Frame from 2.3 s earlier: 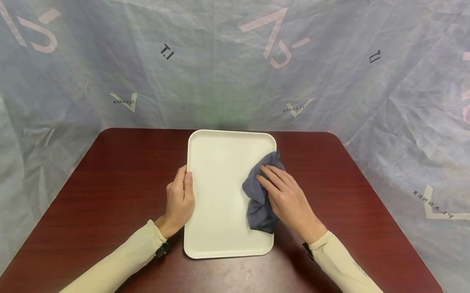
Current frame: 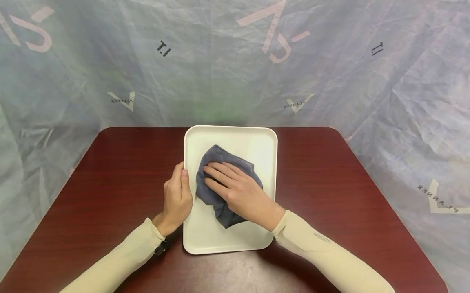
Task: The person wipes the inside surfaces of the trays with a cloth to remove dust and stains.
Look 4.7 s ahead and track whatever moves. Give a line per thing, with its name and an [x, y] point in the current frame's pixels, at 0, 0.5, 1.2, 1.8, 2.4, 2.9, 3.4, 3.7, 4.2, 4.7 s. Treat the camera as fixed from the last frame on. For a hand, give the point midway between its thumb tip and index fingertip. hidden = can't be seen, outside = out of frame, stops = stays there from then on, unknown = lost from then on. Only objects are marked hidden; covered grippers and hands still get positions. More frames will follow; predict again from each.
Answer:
blue-grey cloth: [226, 185] [254, 184] [265, 188] [265, 192] [245, 188] [222, 189] [218, 191] [220, 194] [234, 195] [255, 196]
right hand: [214, 182] [246, 179] [263, 179] [260, 185] [232, 184] [205, 188] [199, 191] [202, 192] [223, 192] [249, 189]

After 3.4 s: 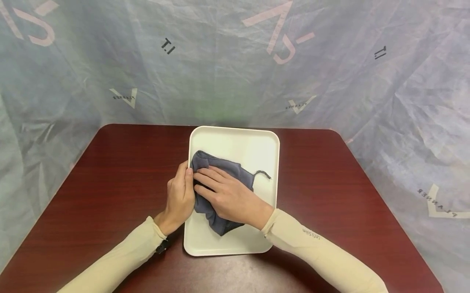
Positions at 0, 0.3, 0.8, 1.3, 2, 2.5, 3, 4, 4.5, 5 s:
blue-grey cloth: [220, 190] [222, 193] [235, 194] [256, 196] [265, 201] [259, 200] [239, 198] [216, 201] [222, 202] [246, 202]
right hand: [201, 190] [204, 190] [225, 191] [250, 189] [261, 193] [251, 194] [228, 195] [198, 199] [209, 200] [238, 197]

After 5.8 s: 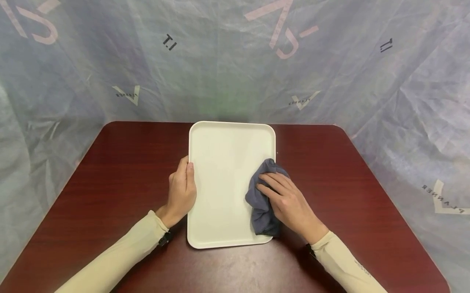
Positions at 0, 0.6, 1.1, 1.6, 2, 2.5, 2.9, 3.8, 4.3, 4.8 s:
white rectangular tray: [231, 184] [234, 185] [234, 186] [240, 183] [236, 185] [243, 180] [241, 179] stops
blue-grey cloth: [268, 197] [255, 202] [224, 204] [223, 203] [224, 203] [238, 203] [259, 200] [273, 202] [256, 203] [229, 200]
left hand: [194, 160] [197, 162] [196, 163] [202, 165] [205, 171] [206, 173] [206, 172] stops
right hand: [264, 189] [243, 199] [208, 203] [205, 202] [209, 201] [226, 200] [253, 194] [271, 194] [247, 197] [216, 198]

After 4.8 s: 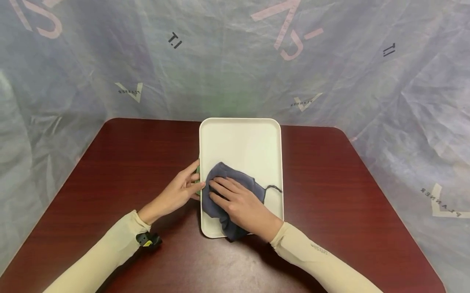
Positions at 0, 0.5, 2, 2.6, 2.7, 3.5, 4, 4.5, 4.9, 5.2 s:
blue-grey cloth: [231, 199] [227, 200] [272, 201] [269, 207] [267, 207] [230, 206] [225, 205] [233, 210] [253, 210] [268, 204]
right hand: [218, 197] [213, 199] [274, 192] [269, 198] [265, 198] [215, 202] [210, 203] [220, 204] [253, 197] [269, 192]

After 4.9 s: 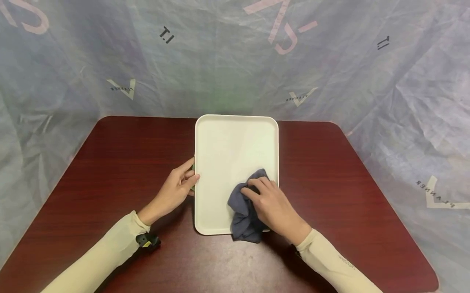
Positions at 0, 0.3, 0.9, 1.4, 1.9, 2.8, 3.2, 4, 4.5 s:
blue-grey cloth: [250, 206] [264, 200] [264, 208] [235, 212] [212, 207] [225, 213] [247, 213] [268, 215] hidden
right hand: [249, 193] [265, 188] [266, 195] [233, 196] [208, 195] [219, 203] [246, 200] [270, 201] unknown

